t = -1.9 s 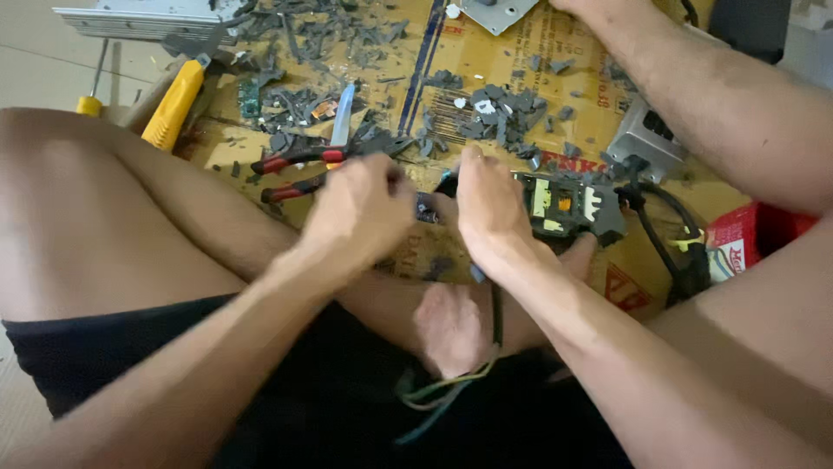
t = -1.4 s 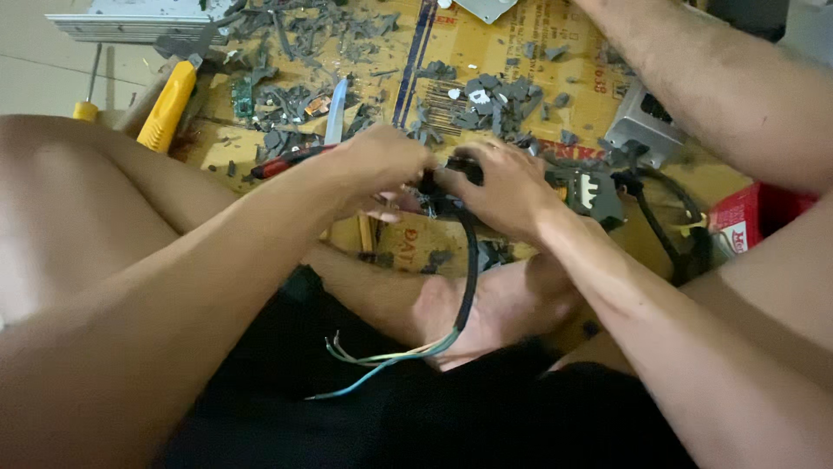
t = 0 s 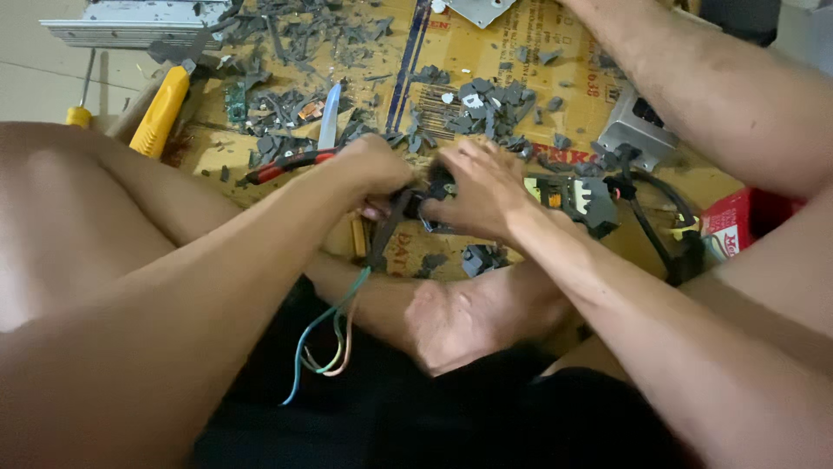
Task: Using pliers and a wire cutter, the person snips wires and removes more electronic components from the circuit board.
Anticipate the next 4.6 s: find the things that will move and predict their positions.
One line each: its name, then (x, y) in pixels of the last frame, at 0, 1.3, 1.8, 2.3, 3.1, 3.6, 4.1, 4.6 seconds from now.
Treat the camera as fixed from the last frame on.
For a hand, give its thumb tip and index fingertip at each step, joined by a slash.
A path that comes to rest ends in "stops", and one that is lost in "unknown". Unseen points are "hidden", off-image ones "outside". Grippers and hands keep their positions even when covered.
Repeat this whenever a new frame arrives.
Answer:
circuit board with yellow transformers: (540, 198) (508, 227) (504, 198) (541, 178) (535, 182) (545, 171) (532, 180) (503, 174)
black cable with coloured wires: (383, 241) (432, 309) (414, 185) (402, 135) (359, 128) (368, 114) (351, 152) (333, 137)
red and black pliers: (299, 163) (329, 124) (384, 223) (402, 169) (406, 183) (405, 186) (422, 184) (417, 180)
left hand: (401, 181)/(394, 191) (320, 148)/(303, 155) (369, 262)/(351, 267) (382, 212)/(374, 209) (386, 211)/(385, 214) (397, 201)/(394, 189) (404, 200)/(403, 196) (423, 196)/(405, 207)
right hand: (443, 189)/(458, 165) (432, 239)/(415, 210) (439, 168)/(455, 173) (439, 128)/(484, 123) (446, 99)/(469, 123) (472, 65)/(498, 101) (474, 68)/(461, 111) (459, 123)/(486, 134)

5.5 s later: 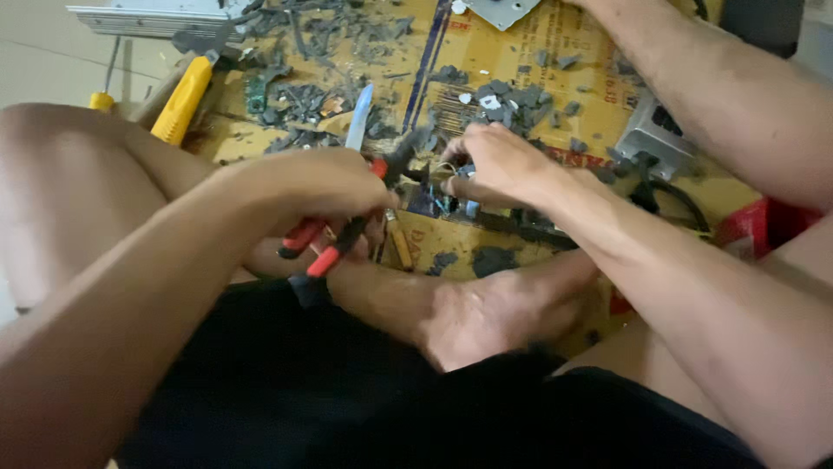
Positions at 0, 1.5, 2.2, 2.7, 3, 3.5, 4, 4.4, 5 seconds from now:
circuit board with yellow transformers: (521, 216) (557, 184) (557, 183) (508, 193) (506, 185) (519, 165) (520, 164) (520, 165) (525, 170)
black cable with coloured wires: (410, 175) (365, 97) (375, 136) (358, 162) (349, 180) (359, 146) (363, 150) (353, 137) (374, 141)
red and black pliers: (361, 208) (412, 163) (456, 155) (447, 171) (437, 186) (433, 187) (437, 185) (427, 198) (450, 163)
left hand: (391, 231)/(381, 223) (389, 178)/(399, 165) (451, 168)/(437, 167) (438, 197)/(430, 198) (451, 203)/(431, 214) (452, 188)/(442, 199) (458, 210)/(454, 218) (469, 178)/(472, 206) (449, 183)/(435, 178)
right hand: (447, 187)/(456, 167) (473, 99)/(485, 116) (499, 50)/(485, 97) (484, 139)/(506, 149) (466, 222)/(496, 141) (482, 203)/(531, 122) (478, 204)/(530, 118) (480, 199)/(527, 120) (488, 209)/(538, 125)

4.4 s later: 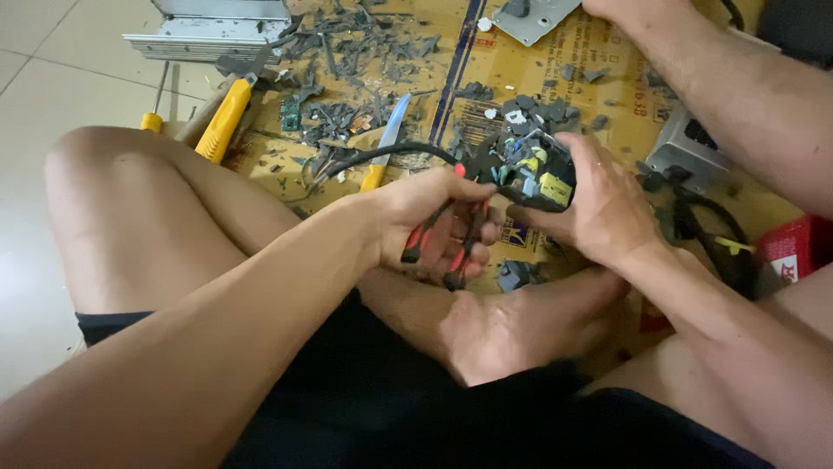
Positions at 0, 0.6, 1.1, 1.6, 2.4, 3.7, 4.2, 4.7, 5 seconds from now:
circuit board with yellow transformers: (549, 179) (554, 183) (537, 200) (568, 177) (551, 187) (549, 188) (554, 192) (556, 193) (542, 207)
black cable with coloured wires: (384, 151) (403, 155) (389, 186) (406, 129) (384, 144) (415, 108) stops
red and black pliers: (456, 211) (479, 176) (470, 194) (462, 218) (473, 205) (471, 176) (464, 195) (486, 181) (467, 197)
left hand: (498, 192)/(500, 219) (477, 196)/(463, 191) (467, 222)/(452, 235) (503, 178)/(504, 205) (453, 224)/(448, 212) (472, 195)/(452, 205) (469, 228)/(452, 229) (465, 200)/(460, 184) (450, 206)/(442, 205)
right hand: (509, 213)/(557, 134) (516, 222)/(568, 139) (508, 235)/(543, 154) (523, 213)/(576, 133) (505, 221)/(557, 142) (510, 225)/(552, 144) (513, 227)/(557, 142) (516, 231)/(560, 145) (513, 248)/(539, 163)

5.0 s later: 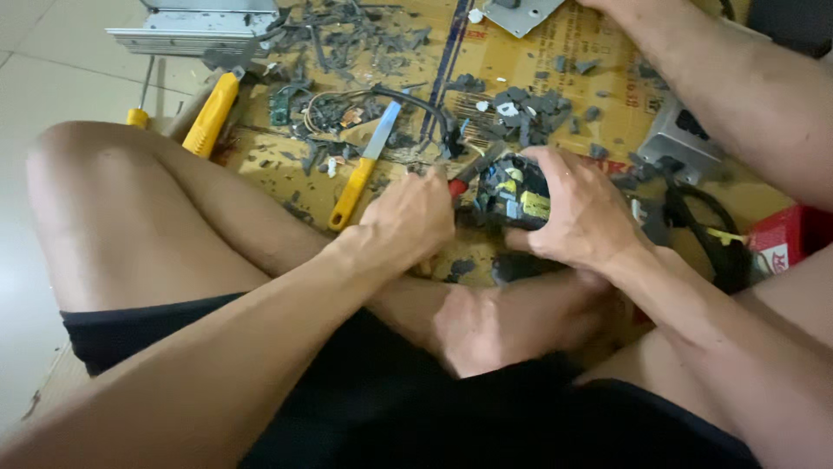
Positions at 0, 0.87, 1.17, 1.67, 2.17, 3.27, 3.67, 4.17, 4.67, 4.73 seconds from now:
circuit board with yellow transformers: (530, 198) (525, 201) (522, 202) (524, 200) (537, 197) (531, 189) (530, 186) (532, 193) (561, 200) (561, 200)
black cable with coloured wires: (397, 94) (397, 94) (397, 94) (397, 94) (397, 94) (397, 94) (397, 94) (397, 94) (378, 84) (379, 82)
red and black pliers: (456, 189) (459, 187) (461, 183) (434, 209) (451, 180) (452, 185) (460, 170) (431, 180) (373, 192) (356, 189)
left hand: (438, 198)/(431, 197) (431, 194)/(430, 185) (457, 206)/(444, 209) (437, 220)/(429, 224) (416, 201)/(430, 184) (453, 216)/(442, 221) (446, 193)/(426, 199) (462, 207)/(449, 210) (403, 185)/(399, 190) (387, 182)/(389, 191)
right hand: (501, 240)/(527, 154) (494, 235)/(517, 162) (536, 190)/(523, 165) (486, 242)/(522, 157) (498, 236)/(536, 152) (498, 225)/(538, 147) (530, 185)/(539, 145) (503, 222)/(532, 165) (430, 168)/(445, 139) (435, 161)/(446, 144)

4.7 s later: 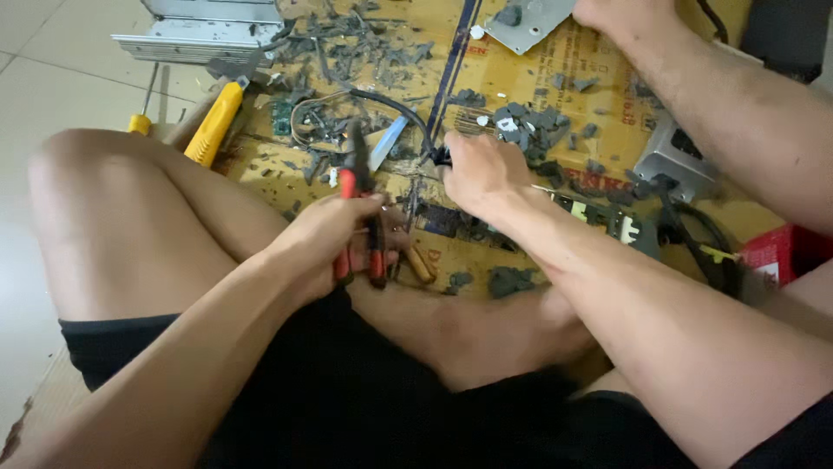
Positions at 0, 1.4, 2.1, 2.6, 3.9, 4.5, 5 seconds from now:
red and black pliers: (358, 202) (361, 167) stops
small wooden-handled screwdriver: (413, 257) (413, 257) hidden hidden (476, 236) (461, 205) (475, 201)
left hand: (389, 196)/(390, 204) (421, 210)/(389, 189) (442, 220)/(443, 221) (471, 196)/(461, 215) (463, 210)/(459, 225) (461, 188)/(452, 207) (469, 193)/(464, 201)
right hand: (436, 176)/(447, 159) (477, 194)/(493, 185) (499, 204)/(525, 186) (492, 234)/(519, 185) (482, 232)/(522, 188) (485, 228)/(525, 185) (486, 225)/(527, 185)

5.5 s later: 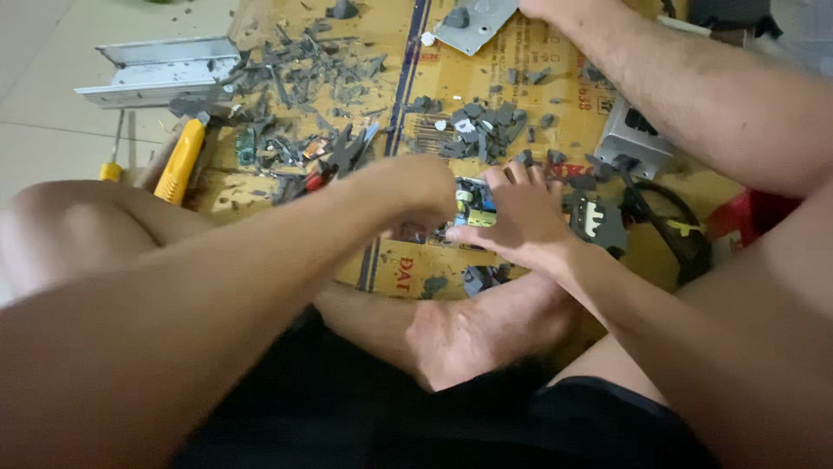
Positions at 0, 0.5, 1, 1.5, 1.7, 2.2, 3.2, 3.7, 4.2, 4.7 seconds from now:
circuit board with yellow transformers: (527, 212) (557, 213) (521, 212) (516, 213) (518, 214) (520, 218) (509, 221) (547, 217) (547, 220) (535, 219)
small wooden-handled screwdriver: (435, 193) (467, 179) (437, 213) (408, 245) (412, 242) (421, 239) (426, 210) hidden hidden hidden
left hand: (422, 226)/(422, 232) (469, 202)/(469, 217) (427, 235)/(426, 241) (405, 249)/(415, 240) (408, 249)/(418, 246) (411, 251)/(421, 252) (417, 216)/(433, 220) (467, 208)/(471, 219) (482, 222)/(485, 232) (459, 235)/(463, 231)
right hand: (448, 229)/(486, 185) (470, 232)/(491, 189) (476, 218)/(467, 171) (428, 217)/(435, 206) (425, 212)/(436, 200) (447, 140)/(458, 147) (454, 250)/(470, 188) (468, 229)/(476, 202) (463, 232)/(473, 190) (465, 232)/(478, 186)

